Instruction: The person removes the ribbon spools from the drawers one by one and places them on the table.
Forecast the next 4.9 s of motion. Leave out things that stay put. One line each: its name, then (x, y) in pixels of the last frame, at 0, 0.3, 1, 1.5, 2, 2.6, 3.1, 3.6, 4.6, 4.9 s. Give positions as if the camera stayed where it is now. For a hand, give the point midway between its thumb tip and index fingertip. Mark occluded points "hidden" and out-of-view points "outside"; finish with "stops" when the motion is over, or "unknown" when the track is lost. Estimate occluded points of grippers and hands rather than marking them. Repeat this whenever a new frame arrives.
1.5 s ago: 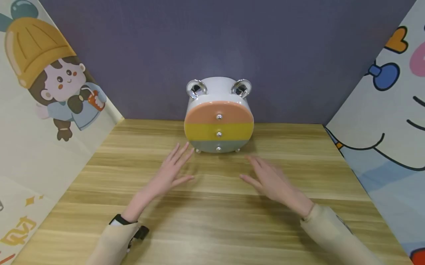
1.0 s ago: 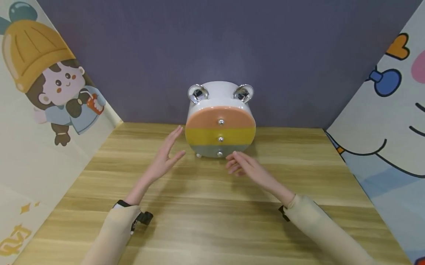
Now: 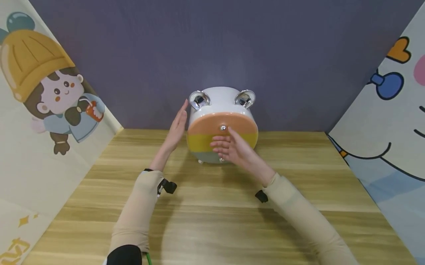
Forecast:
peach-orange drawer: (222, 124) (222, 124) (222, 124) (222, 124) (222, 129) (221, 132) (221, 137) (221, 141) (222, 146) (221, 146)
right hand: (221, 133) (220, 130) (219, 127) (220, 128) (222, 134) (223, 141) (222, 149) (223, 156) (224, 165) (223, 166)

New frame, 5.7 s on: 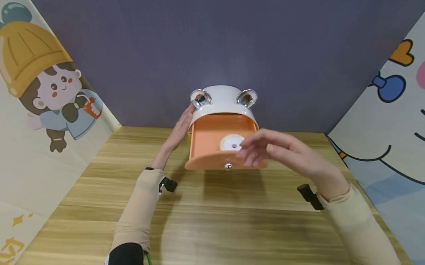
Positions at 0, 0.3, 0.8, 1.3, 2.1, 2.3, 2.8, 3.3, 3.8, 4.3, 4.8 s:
cream ribbon spool: (234, 145) (234, 145) (234, 145) (234, 145) (234, 141) (235, 136) (252, 125) (286, 135) (291, 158) (273, 175) (257, 180)
right hand: (253, 148) (240, 138) (237, 139) (234, 142) (233, 146) (236, 140) (256, 126) (288, 140) (294, 161) (276, 177) (259, 179)

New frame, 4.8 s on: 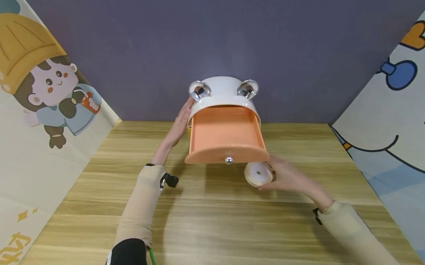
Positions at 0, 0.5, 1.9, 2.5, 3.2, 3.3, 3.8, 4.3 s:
cream ribbon spool: (258, 174) (235, 180) (205, 198) stops
right hand: (261, 173) (237, 180) (206, 201) (207, 201) (214, 174) (217, 169) (221, 165) (223, 156)

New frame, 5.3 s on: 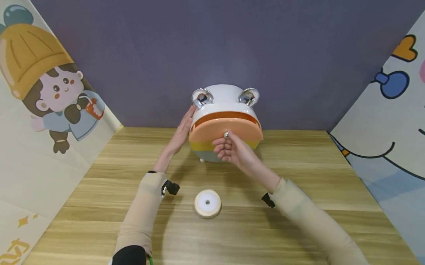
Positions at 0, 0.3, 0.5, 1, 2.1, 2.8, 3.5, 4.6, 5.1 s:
yellow drawer: (211, 146) (211, 146) (211, 146) (211, 146) (211, 146) (225, 142) (225, 143) (226, 151) (227, 155)
right hand: (222, 137) (222, 132) (222, 130) (222, 129) (227, 149) (223, 145) (225, 146) (227, 160) (228, 166)

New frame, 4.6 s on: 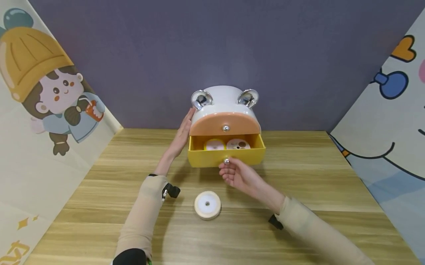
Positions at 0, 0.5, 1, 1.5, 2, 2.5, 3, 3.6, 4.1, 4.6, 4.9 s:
yellow drawer: (226, 152) (226, 156) (227, 159) (227, 161) (227, 163) stops
yellow ribbon spool: (214, 146) (214, 146) (214, 146) (214, 146) (214, 146) (214, 146) (214, 146) (214, 146) (214, 146) (207, 162) (209, 162)
right hand: (226, 161) (227, 167) (229, 172) (227, 177) (227, 180) (227, 184) (222, 203) (213, 161) (216, 159) (218, 161) (219, 164)

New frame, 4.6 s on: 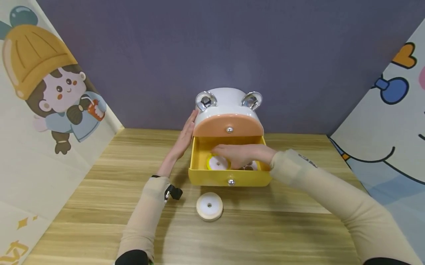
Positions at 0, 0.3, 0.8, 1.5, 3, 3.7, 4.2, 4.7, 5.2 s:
yellow ribbon spool: (218, 163) (219, 164) (214, 158) (225, 151) (253, 221) (247, 205) stops
right hand: (221, 162) (222, 165) (218, 160) (227, 156) (253, 223) (248, 209) (247, 208) (249, 209) (253, 210)

